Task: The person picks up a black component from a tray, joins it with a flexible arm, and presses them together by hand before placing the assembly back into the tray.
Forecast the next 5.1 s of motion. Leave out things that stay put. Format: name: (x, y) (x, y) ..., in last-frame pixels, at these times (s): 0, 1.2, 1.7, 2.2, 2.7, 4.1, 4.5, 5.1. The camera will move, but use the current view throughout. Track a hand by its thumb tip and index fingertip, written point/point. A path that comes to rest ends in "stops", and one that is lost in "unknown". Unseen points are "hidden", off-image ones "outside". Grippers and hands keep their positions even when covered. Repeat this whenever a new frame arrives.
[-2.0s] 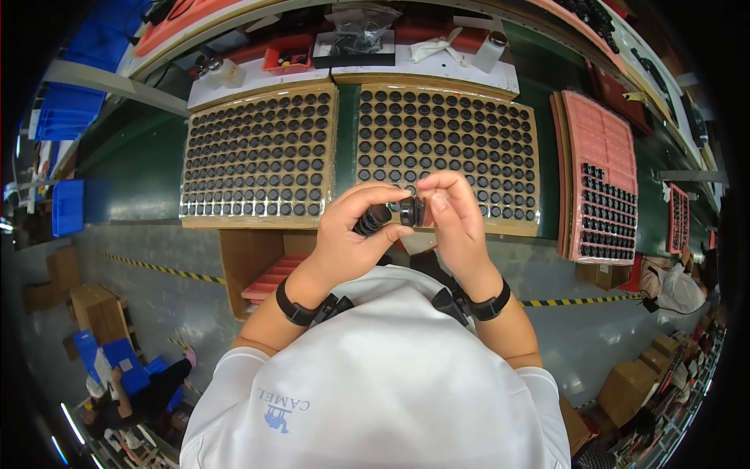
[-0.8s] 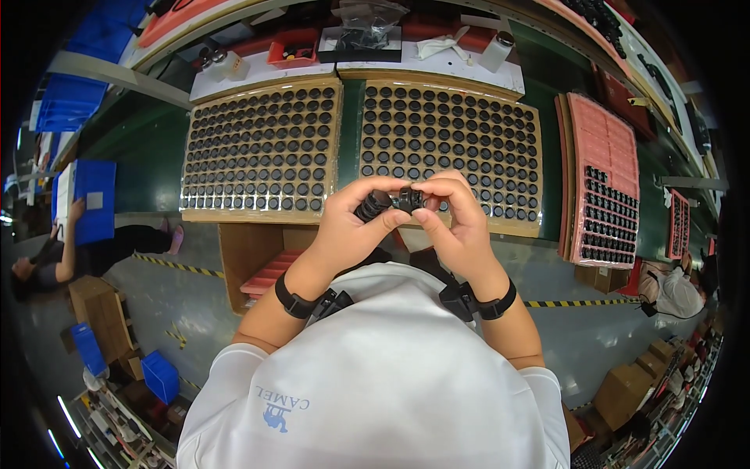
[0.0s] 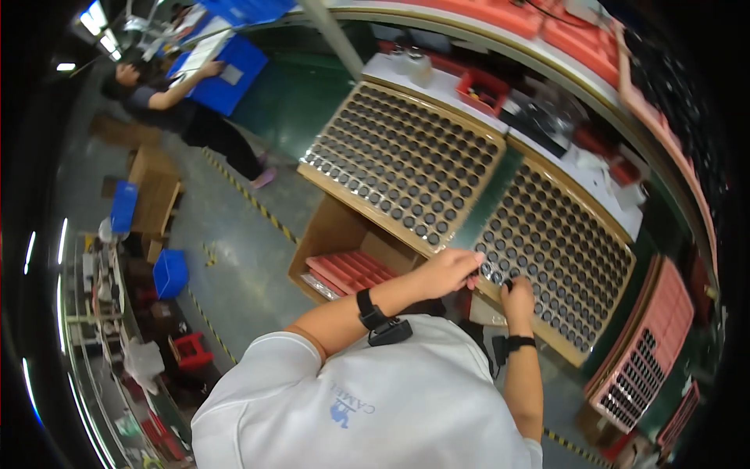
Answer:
stack of black caps (ribbed, arm-like): (475, 271) (476, 261) (454, 269) (496, 276) (499, 274) (502, 293) (502, 288) (504, 281)
round black knob component: hidden (530, 295) (516, 290) (521, 291) (526, 293) (532, 298) (534, 299) (533, 292)
left hand: (477, 256)/(476, 278) (491, 274)/(493, 278) (472, 268)/(477, 274) (507, 300)/(518, 279) (516, 305)/(531, 282) (518, 310)/(538, 289) unknown
right hand: (506, 287)/(514, 281) (532, 296)/(536, 292) (516, 295)/(522, 288) (528, 295)/(529, 285) (559, 302)/(547, 291) (550, 299)/(552, 285) (561, 305)/(552, 289) (532, 307)/(544, 288)

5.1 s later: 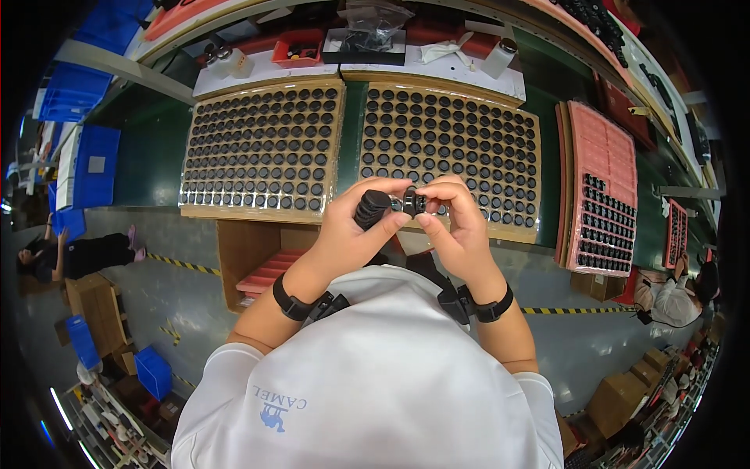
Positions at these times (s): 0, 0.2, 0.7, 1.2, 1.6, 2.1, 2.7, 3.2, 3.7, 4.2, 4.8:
stack of black caps (ribbed, arm-like): (371, 209) (363, 201) (353, 227) (371, 226) (380, 228) (365, 222) (395, 212) (380, 208) (379, 214) (383, 217) (388, 220)
round black knob component: (412, 203) (433, 182) (428, 207) stops
round black knob component: hidden hidden hidden hidden hidden (441, 208) (428, 207) (418, 204) (418, 206) (422, 209) (427, 207)
flat black cap with white symbol: hidden hidden hidden (384, 214) hidden hidden hidden (454, 199) (440, 207) stops
left hand: (402, 215)/(401, 190) (388, 204)/(390, 193) (346, 201)/(361, 234) (372, 200)/(380, 233) (384, 201)/(388, 234) (369, 197)/(381, 219) (423, 228)/(426, 196) (416, 221)/(415, 189) stops
right hand: (421, 217)/(422, 193) (436, 197)/(439, 182) (426, 213)/(434, 207) (388, 217)/(386, 210) (433, 207)/(432, 205) (443, 209)/(446, 204) (438, 209)/(436, 200) (464, 197)/(445, 189) (438, 201)/(432, 184) (437, 203)/(432, 187) (437, 215)/(436, 192)

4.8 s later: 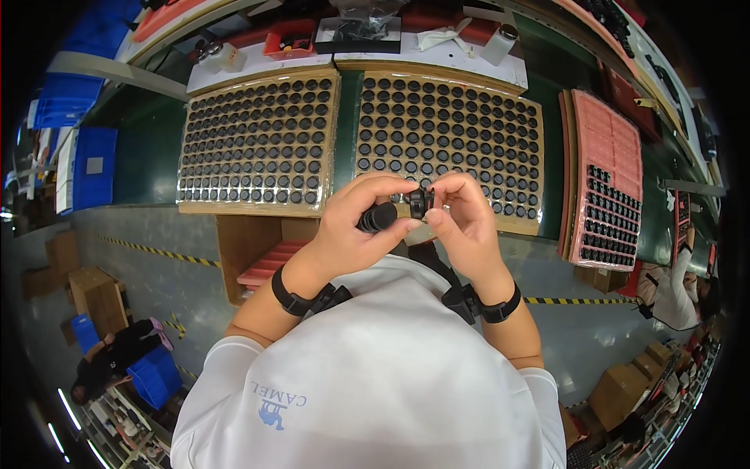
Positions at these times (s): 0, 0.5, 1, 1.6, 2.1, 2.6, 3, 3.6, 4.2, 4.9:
stack of black caps (ribbed, arm-like): (379, 218) (378, 200) (370, 220) (389, 219) (379, 212) (364, 202) (373, 213) (428, 252) (480, 272) (472, 294)
round black knob component: (420, 203) (430, 184) (442, 199) stops
round black knob component: (455, 203) (455, 203) (455, 203) (455, 203) (455, 201) (453, 201) (464, 221) (522, 251) (552, 272) (538, 272)
left hand: (410, 224)/(409, 188) (407, 207)/(406, 184) (384, 228)/(382, 225) (403, 234)/(403, 229) (396, 216)/(387, 228) (384, 208)/(364, 219) (392, 218)/(372, 227) (445, 248)/(435, 267) (489, 260)/(485, 281) (484, 279)/(481, 301)
right hand: (430, 212)/(429, 187) (433, 198)/(433, 180) (441, 204)/(448, 197) (399, 219)/(391, 210) (453, 207)/(457, 199) (447, 208)/(452, 201) (460, 225)/(465, 223) (518, 252)/(519, 246) (550, 272)/(550, 266) (535, 272)/(535, 265)

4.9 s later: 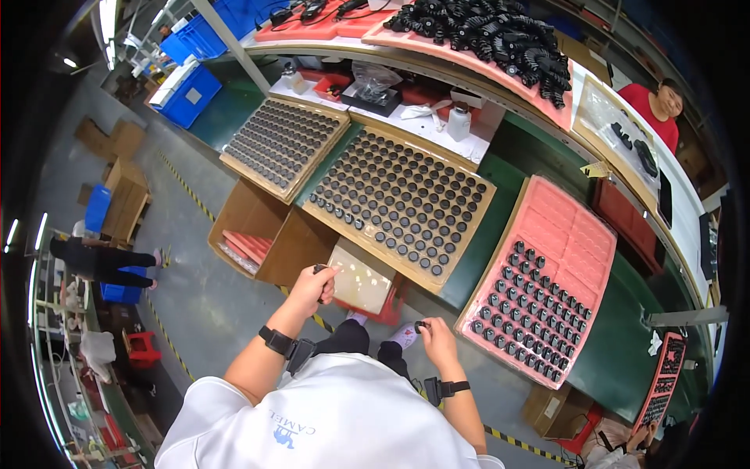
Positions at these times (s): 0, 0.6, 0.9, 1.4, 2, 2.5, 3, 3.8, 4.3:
stack of black caps (ribbed, arm-like): (319, 270) (310, 260) (285, 225) (298, 215) (304, 195) (325, 209) (319, 242) (332, 266) (331, 252)
round black knob component: (421, 326) (402, 311) (373, 260) (365, 226) (380, 245) (393, 249) (363, 265) (344, 267) (344, 252)
left hand: (335, 266)/(325, 283) (324, 262)/(312, 274) (296, 227)/(287, 237) (307, 215)/(299, 222) (316, 199)/(306, 206) (336, 212)/(331, 219) (332, 248)/(330, 247) (343, 273)/(347, 263) (344, 259)/(348, 245)
right hand: (422, 329)/(427, 325) (404, 313)/(409, 309) (375, 267)/(382, 262) (370, 236)/(375, 229) (382, 254)/(389, 249) (398, 255)/(405, 250) (367, 269)/(370, 260) (353, 268)/(357, 264) (351, 258)/(356, 250)

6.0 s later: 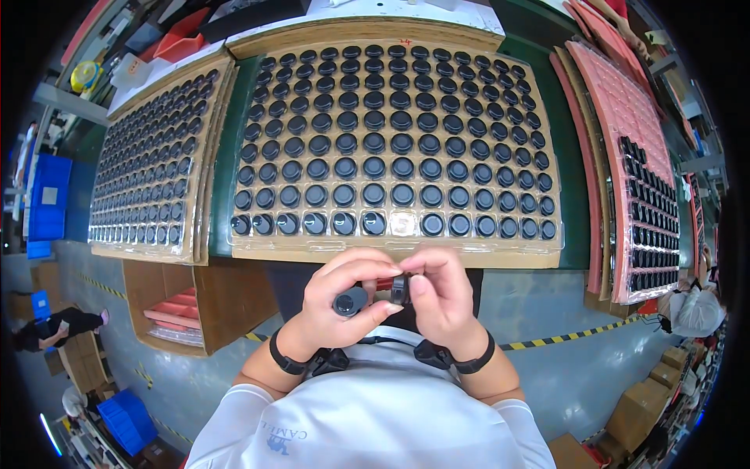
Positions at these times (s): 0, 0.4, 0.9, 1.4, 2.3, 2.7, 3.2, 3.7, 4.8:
stack of black caps (ribbed, arm-like): (349, 301) (347, 301) (339, 297) (341, 280) (362, 292) (369, 293) (383, 283) (385, 256) (374, 254)
round black knob component: (398, 288) (396, 286) (390, 281) (395, 266) (406, 225) stops
round black knob component: (431, 224) (431, 224) (431, 224) (431, 224) (431, 224) (431, 224) (450, 225) (427, 265) (403, 264)
left hand: (397, 306)/(393, 269) (395, 306)/(390, 267) (388, 302)/(382, 262) (372, 294)/(372, 267) (345, 256)/(378, 300) (359, 264)/(384, 304) (384, 249)/(396, 287) (414, 267)/(418, 256) (398, 266)/(401, 256)
right hand: (426, 278)/(420, 255) (420, 277)/(410, 256) (406, 292)/(410, 260) (405, 275)/(409, 252) (383, 286)/(380, 265) (408, 280)/(407, 261) (454, 230)/(455, 215) (426, 280)/(431, 259) (403, 281)/(399, 264)

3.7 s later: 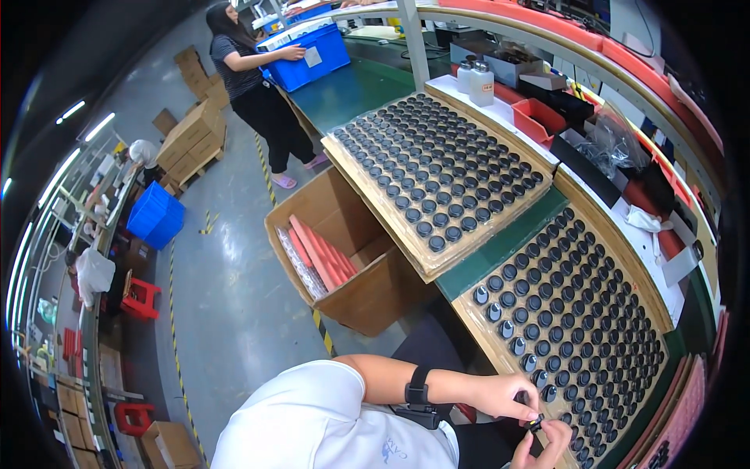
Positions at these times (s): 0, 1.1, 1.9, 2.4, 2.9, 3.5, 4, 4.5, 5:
stack of black caps (ribbed, arm-like): (520, 399) (511, 390) (511, 391) (506, 383) (505, 383) (507, 391) (505, 395) (502, 402) (500, 402)
round black knob component: (536, 424) (520, 412) (521, 411) (516, 405) (515, 407) (517, 414) stops
left hand: (529, 419)/(532, 416) (517, 410)/(519, 406) (519, 409)/(519, 406) (513, 403)/(512, 401) (513, 404)/(512, 402) (511, 413)/(514, 409) (507, 419)/(521, 408) (503, 422)/(525, 406) (502, 424)/(523, 409)
right hand: (534, 431)/(549, 423) (519, 421)/(532, 411) (518, 423)/(533, 411) (514, 415)/(527, 403) (514, 416)/(526, 406) (514, 424)/(526, 414) unknown

